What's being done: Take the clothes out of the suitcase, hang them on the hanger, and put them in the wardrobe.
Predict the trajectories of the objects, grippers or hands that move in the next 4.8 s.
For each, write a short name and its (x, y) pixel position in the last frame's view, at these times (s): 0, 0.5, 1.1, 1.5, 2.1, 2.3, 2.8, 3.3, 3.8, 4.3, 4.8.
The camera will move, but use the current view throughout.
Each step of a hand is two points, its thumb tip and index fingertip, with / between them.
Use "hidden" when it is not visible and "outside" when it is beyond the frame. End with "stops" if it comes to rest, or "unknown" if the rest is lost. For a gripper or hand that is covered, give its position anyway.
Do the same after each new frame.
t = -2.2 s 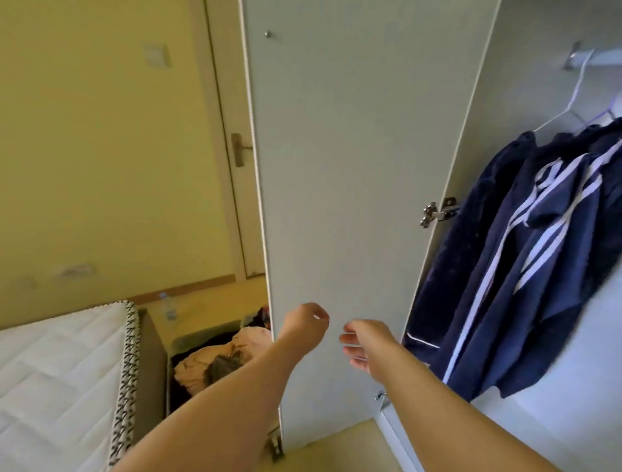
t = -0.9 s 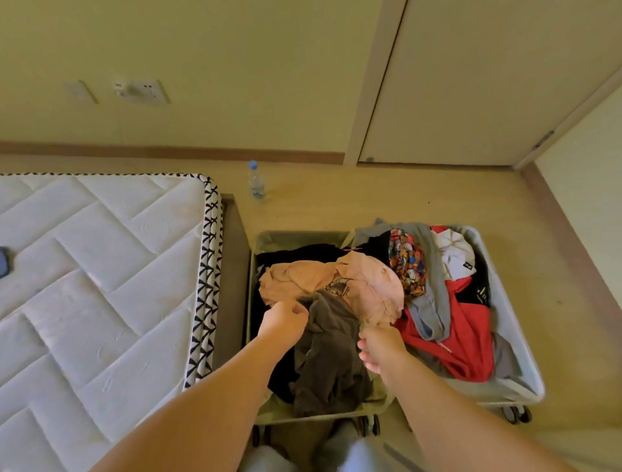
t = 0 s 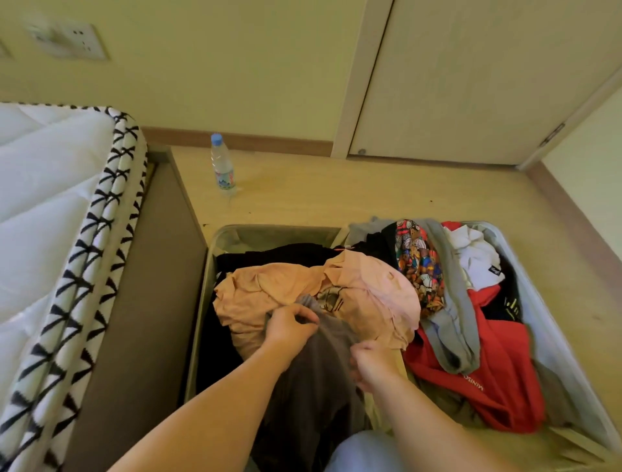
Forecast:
left hand: (314, 320)/(318, 317) (377, 111)/(401, 52) unknown
right hand: (354, 352)/(347, 348) (401, 198)/(380, 193) unknown

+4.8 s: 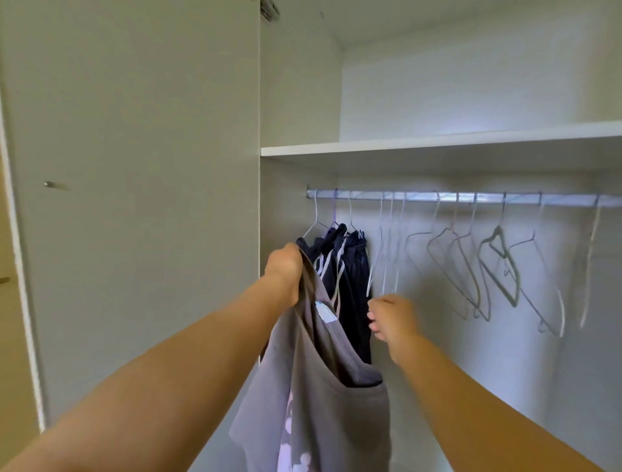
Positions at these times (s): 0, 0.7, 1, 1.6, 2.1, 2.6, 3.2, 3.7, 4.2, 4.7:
gray printed T-shirt: (316, 389) (333, 307) (335, 299) (336, 312) (336, 377) (375, 417) (413, 429) (284, 415) (182, 433) (198, 423)
white wire hanger: (375, 253) (375, 253) (375, 242) (384, 237) (389, 271) (418, 308) (435, 333) (373, 335) (339, 344) (319, 345)
left hand: (292, 253)/(305, 258) (336, 229)/(348, 234) (338, 227)/(350, 233) (334, 237)/(341, 242) (324, 254)/(324, 254) (375, 254)/(394, 267) (378, 275)/(386, 272) (266, 264)/(276, 265) (199, 263)/(193, 272) (225, 256)/(224, 261)
right hand: (370, 314)/(369, 309) (368, 263)/(361, 256) (370, 255)/(367, 256) (382, 257)/(379, 256) (422, 316)/(428, 328) (470, 342)/(486, 360) (417, 287)/(401, 278) (402, 291)/(394, 293) (372, 284)/(380, 310) (352, 289)/(363, 311)

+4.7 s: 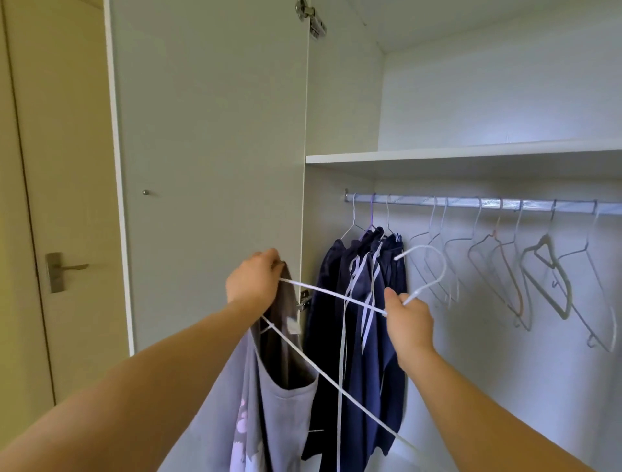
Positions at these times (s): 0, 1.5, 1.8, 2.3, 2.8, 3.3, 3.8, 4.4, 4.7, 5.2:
gray printed T-shirt: (253, 399) (298, 387) (292, 378) (296, 372) (293, 371) (292, 371) (294, 370) (307, 395) (317, 401) (347, 393)
white wire hanger: (360, 341) (378, 275) (366, 261) (357, 235) (314, 244) (292, 251) (287, 254) (325, 269) (352, 279) (361, 276)
left hand: (276, 256)/(274, 260) (332, 244)/(330, 246) (314, 238)/(317, 236) (303, 218)/(307, 216) (263, 222)/(254, 225) (255, 246)/(246, 243) (250, 245)/(239, 250) (292, 257)/(287, 257) (288, 265)/(286, 266) (318, 272)/(312, 281)
right hand: (390, 292)/(402, 313) (339, 299)/(341, 298) (334, 298)/(334, 289) (324, 361)/(328, 355) (383, 326)/(401, 326) (397, 320)/(417, 322) (425, 319)/(421, 315) (357, 290)/(365, 281) (374, 278)/(392, 296) (398, 296)/(417, 307)

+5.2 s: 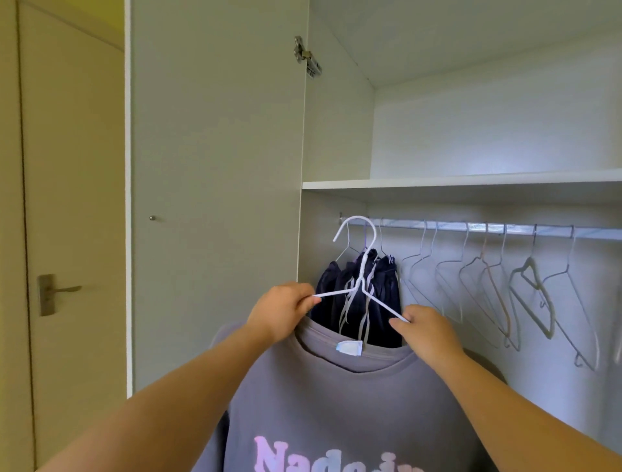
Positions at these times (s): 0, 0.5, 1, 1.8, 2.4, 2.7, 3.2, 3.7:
gray printed T-shirt: (345, 414) (406, 449) (460, 440) (395, 298) (395, 307) (397, 315) (394, 330) (406, 342)
white wire hanger: (358, 297) (427, 340) (431, 324) (400, 242) (399, 252) (400, 258) (408, 257) (408, 257)
left hand: (316, 294)/(310, 303) (372, 309)/(363, 292) (383, 314)/(381, 312) (377, 256)/(380, 257) (372, 261)/(382, 260) (382, 267)/(382, 264) (376, 285)/(378, 279) (326, 409)/(337, 408)
right hand: (393, 316)/(411, 327) (444, 362)/(457, 367) (426, 339)/(425, 333) (397, 245)/(394, 242) (398, 262)/(398, 256) (400, 271)/(400, 264) (389, 286)/(383, 287) (343, 409)/(340, 411)

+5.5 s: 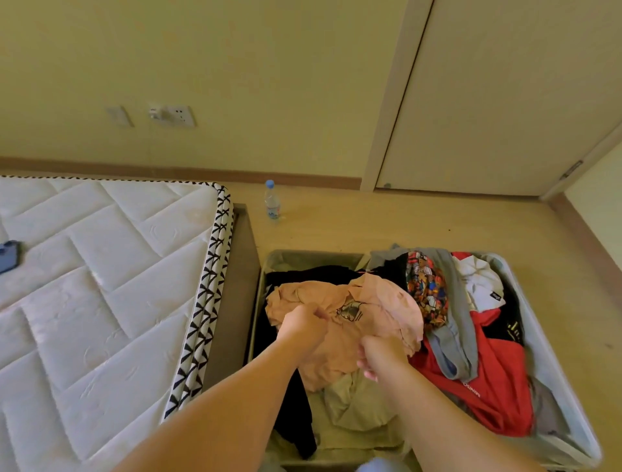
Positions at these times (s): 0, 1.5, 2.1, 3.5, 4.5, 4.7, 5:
pink printed T-shirt: (345, 321) (345, 321) (339, 326) (335, 301) hidden hidden hidden
left hand: (319, 318)/(328, 319) (308, 333)/(294, 318) (304, 329)/(299, 329) (328, 280)/(331, 283) unknown
right hand: (364, 344)/(361, 340) (346, 362)/(343, 362) (345, 363)/(342, 364) (363, 256)/(357, 259) unknown

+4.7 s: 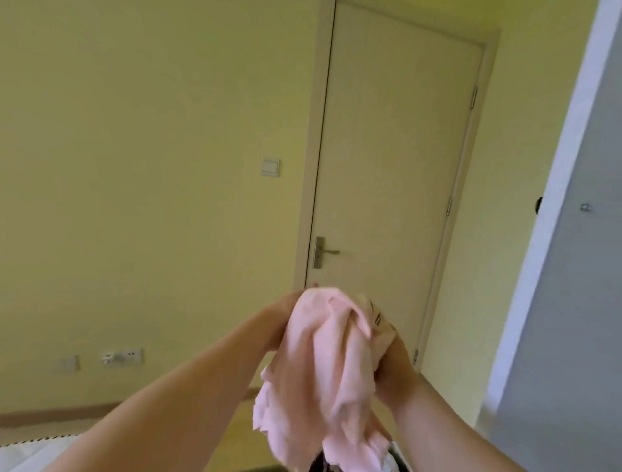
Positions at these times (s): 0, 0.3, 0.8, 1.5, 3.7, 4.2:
pink printed T-shirt: (326, 375) (377, 436) outside outside outside outside
left hand: (316, 288)/(330, 309) (393, 325)/(402, 335) (551, 417)/(596, 423) outside outside outside
right hand: (352, 320)/(343, 328) (413, 373)/(418, 350) (584, 450)/(602, 444) outside outside outside

